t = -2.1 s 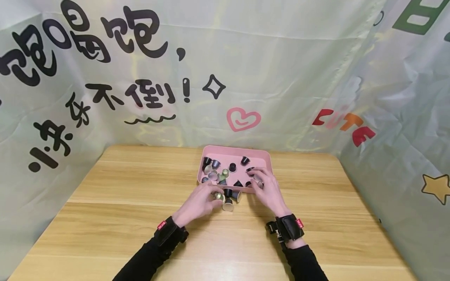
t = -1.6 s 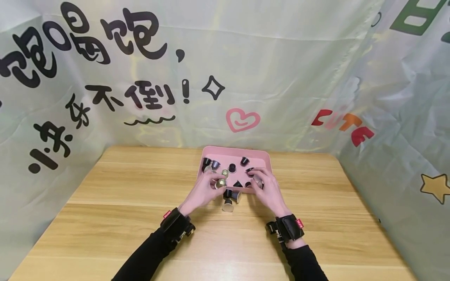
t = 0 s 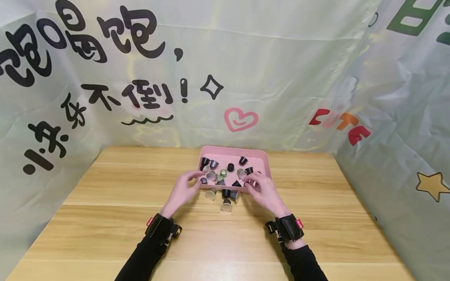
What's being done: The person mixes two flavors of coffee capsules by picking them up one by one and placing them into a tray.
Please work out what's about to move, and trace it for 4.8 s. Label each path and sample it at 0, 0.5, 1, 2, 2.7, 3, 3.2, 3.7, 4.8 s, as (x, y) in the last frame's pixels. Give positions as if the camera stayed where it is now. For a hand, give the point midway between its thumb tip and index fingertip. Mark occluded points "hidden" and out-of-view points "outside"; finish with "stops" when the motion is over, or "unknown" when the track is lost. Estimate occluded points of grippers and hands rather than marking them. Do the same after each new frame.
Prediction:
black coffee capsule with foil lid: (226, 206) (226, 206) (227, 205) (227, 209) (229, 201) (236, 186) (243, 177) (252, 164) (255, 165)
left hand: (206, 178) (206, 182) (206, 183) (206, 183) (207, 183) (207, 184) (207, 184) (208, 186) (215, 198)
right hand: (248, 185) (240, 196) (229, 206) (228, 212) (228, 204) (235, 188) (242, 177) (252, 165) (260, 164)

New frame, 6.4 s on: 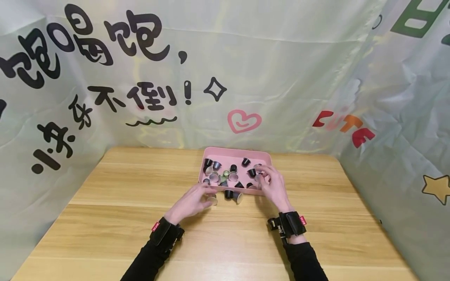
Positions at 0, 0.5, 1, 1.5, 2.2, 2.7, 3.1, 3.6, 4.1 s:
green metallic coffee capsule: (212, 200) (210, 202) (211, 204) (214, 182) (220, 167) (222, 158) (228, 158) stops
left hand: (217, 200) (218, 206) (218, 208) (223, 185) (227, 167) (223, 162) (216, 168) (206, 177) (205, 178)
right hand: (261, 173) (260, 173) (261, 175) (260, 175) (260, 176) (260, 176) (256, 178) (246, 194) (244, 198)

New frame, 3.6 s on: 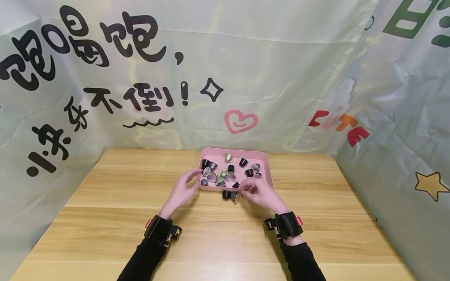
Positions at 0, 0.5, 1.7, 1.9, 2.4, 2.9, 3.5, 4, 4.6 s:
black coffee capsule with foil lid: (236, 197) (236, 198) (237, 200) (238, 201) (239, 203) (241, 204) (240, 195) (245, 174) (245, 178)
right hand: (244, 193) (241, 198) (240, 202) (240, 204) (239, 209) (240, 210) (238, 198) (245, 174) (246, 175)

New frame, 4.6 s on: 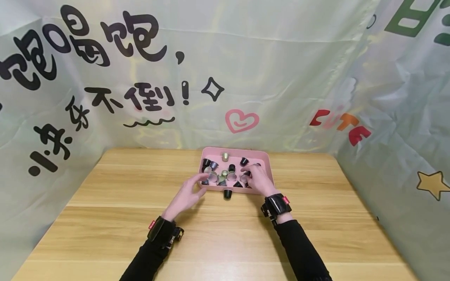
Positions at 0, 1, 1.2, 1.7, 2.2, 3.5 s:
black coffee capsule with foil lid: (228, 194) (229, 193) (229, 194) (228, 194) (225, 193) (217, 196)
left hand: (210, 184) (226, 202) (225, 203) (226, 204) (229, 202) (224, 198)
right hand: (247, 175) (263, 175) stops

